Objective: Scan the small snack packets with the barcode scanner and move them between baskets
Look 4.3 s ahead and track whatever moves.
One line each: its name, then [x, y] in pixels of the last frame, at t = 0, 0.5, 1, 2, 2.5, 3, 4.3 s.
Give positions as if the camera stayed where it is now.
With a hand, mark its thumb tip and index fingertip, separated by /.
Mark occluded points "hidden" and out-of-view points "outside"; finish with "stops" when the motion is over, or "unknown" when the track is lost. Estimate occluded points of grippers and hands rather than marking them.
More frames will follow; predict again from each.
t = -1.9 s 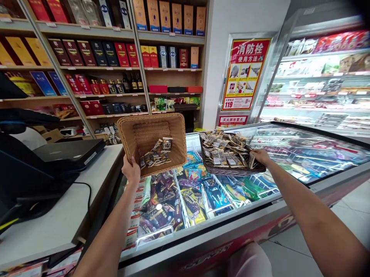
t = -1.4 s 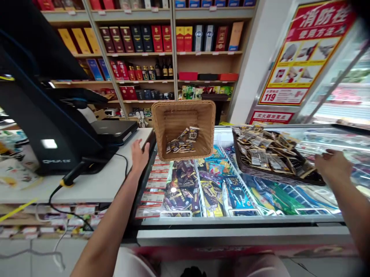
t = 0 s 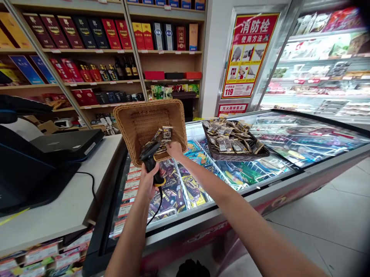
black and yellow barcode scanner: [151, 162] [151, 164] [164, 165] [170, 169] [163, 166] [146, 162] [174, 164]
small brown snack packet: hidden [167, 142] [175, 146] [195, 154] hidden hidden hidden
small brown snack packet: hidden hidden hidden hidden hidden [165, 133] [193, 148]
left hand: [162, 162]/[153, 163] [163, 164]/[153, 168] [171, 168]/[167, 171] [175, 177]/[169, 184] [170, 170]/[165, 177] [158, 164]/[157, 170] [176, 171]/[172, 179]
right hand: [166, 145]/[167, 148] [172, 139]/[172, 139] unknown

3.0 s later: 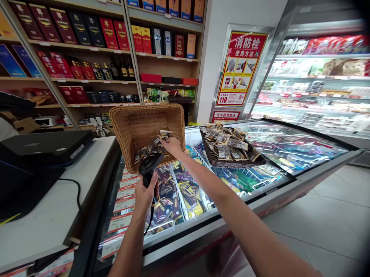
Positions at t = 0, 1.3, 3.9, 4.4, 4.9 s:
black and yellow barcode scanner: [149, 170] [171, 175] hidden hidden [155, 169]
small brown snack packet: [164, 138] [193, 154] hidden hidden hidden
small brown snack packet: hidden [166, 136] [166, 136] [163, 138] [192, 153]
left hand: [159, 172]/[156, 178] [178, 179]/[172, 188] unknown
right hand: [162, 140]/[165, 144] [201, 150]/[202, 154] [181, 147]/[177, 146] [158, 155]/[163, 147] [194, 146]/[196, 150]

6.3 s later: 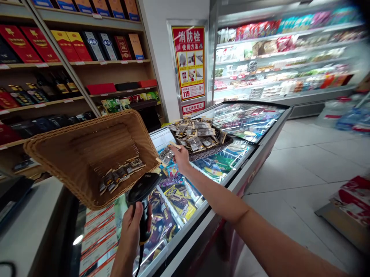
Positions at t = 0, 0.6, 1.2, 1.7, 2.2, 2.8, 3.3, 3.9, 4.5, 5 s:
black and yellow barcode scanner: [142, 197] [139, 198] [119, 200] [115, 197] [119, 195] [134, 199] [132, 201] [130, 198] [117, 199] [100, 201]
small brown snack packet: [167, 155] [194, 133] hidden hidden hidden hidden hidden hidden hidden hidden
small brown snack packet: hidden hidden [136, 165] [152, 160] [161, 162] [164, 159] [165, 154] [220, 122] hidden hidden
left hand: [142, 200]/[145, 209] [140, 197]/[142, 210] [118, 202]/[129, 210] [127, 195]/[127, 206] [123, 193]/[127, 197] [135, 201]/[137, 207] [134, 201]/[137, 209] [138, 202]/[135, 208] [123, 198]/[124, 209] [106, 199]/[111, 204]
right hand: [171, 145]/[172, 147] [192, 134]/[192, 130] [134, 167]/[139, 159] [147, 166]/[151, 160] [158, 154]/[159, 157] [166, 147]/[166, 145] [163, 152]/[164, 147] [219, 123]/[224, 121] [151, 157]/[149, 156] [133, 171]/[137, 163]

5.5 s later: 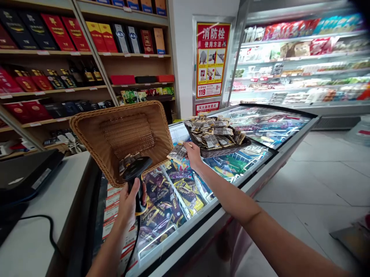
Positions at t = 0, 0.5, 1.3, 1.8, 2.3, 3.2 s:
black and yellow barcode scanner: [136, 176] [150, 180] [148, 178] [147, 179] [112, 178] [145, 178]
small brown snack packet: [179, 153] [179, 154] [205, 132] [196, 130] hidden hidden
small brown snack packet: hidden hidden hidden hidden [136, 161] [174, 160]
left hand: [142, 179]/[140, 185] [153, 185]/[152, 196] [154, 182]/[150, 191] [153, 181]/[150, 192] [117, 175]/[120, 183] [148, 183]/[145, 191]
right hand: [183, 143]/[186, 148] [185, 143]/[187, 148] [199, 130]/[200, 131] [193, 134]/[193, 130] [134, 163]/[138, 165] [177, 147]/[178, 151]

